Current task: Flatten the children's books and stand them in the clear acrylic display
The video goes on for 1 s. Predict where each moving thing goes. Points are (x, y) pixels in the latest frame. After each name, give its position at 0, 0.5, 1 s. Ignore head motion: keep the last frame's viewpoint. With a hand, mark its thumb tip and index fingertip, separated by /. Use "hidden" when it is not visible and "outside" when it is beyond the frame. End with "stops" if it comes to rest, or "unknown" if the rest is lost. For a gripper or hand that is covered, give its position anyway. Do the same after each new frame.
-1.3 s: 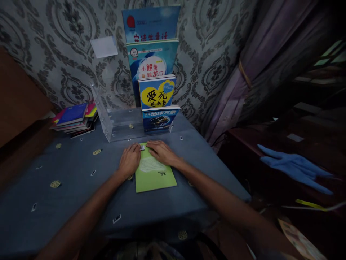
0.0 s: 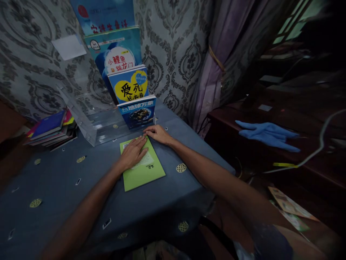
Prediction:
left hand: (147, 148)/(147, 139) (137, 144)/(133, 143) (139, 144)/(138, 143)

